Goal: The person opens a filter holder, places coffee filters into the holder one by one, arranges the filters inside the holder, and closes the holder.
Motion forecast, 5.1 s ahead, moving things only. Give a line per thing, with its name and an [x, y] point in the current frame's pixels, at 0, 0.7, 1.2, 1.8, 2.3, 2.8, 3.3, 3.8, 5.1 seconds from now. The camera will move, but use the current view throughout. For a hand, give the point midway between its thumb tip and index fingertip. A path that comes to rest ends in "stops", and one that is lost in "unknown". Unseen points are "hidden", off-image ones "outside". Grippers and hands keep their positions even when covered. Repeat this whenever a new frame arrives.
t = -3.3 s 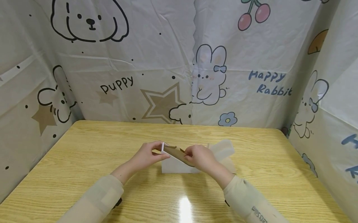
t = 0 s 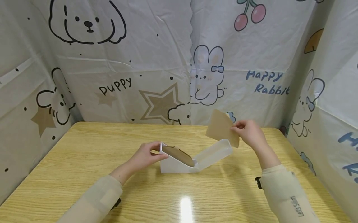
brown paper coffee filter: [222, 128] [215, 123] [210, 122] [198, 129] [190, 135] [184, 142] [179, 148] [178, 151] [177, 155]
right hand: [227, 129] [222, 123] [218, 122] [205, 127] [196, 133] [189, 139] [184, 145] [182, 150] [182, 157]

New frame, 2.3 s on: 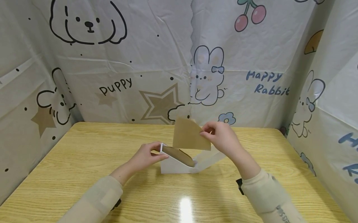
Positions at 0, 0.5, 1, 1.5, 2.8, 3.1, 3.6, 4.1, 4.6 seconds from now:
brown paper coffee filter: [190, 135] [184, 142] [179, 149] [178, 152] [177, 156] [178, 156] hidden hidden hidden
right hand: [196, 134] [189, 140] [184, 145] [182, 150] [182, 158] [187, 151] [211, 147] [211, 146] [202, 145]

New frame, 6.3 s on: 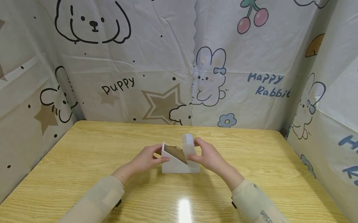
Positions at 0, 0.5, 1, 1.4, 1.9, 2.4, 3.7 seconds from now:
white filter holder with translucent hinged lid: [180, 164] [180, 163] [180, 162] [179, 162] [178, 160] [178, 159] [179, 156]
right hand: [184, 149] [181, 150] [180, 151] [178, 151] [177, 152] [176, 153] [179, 150]

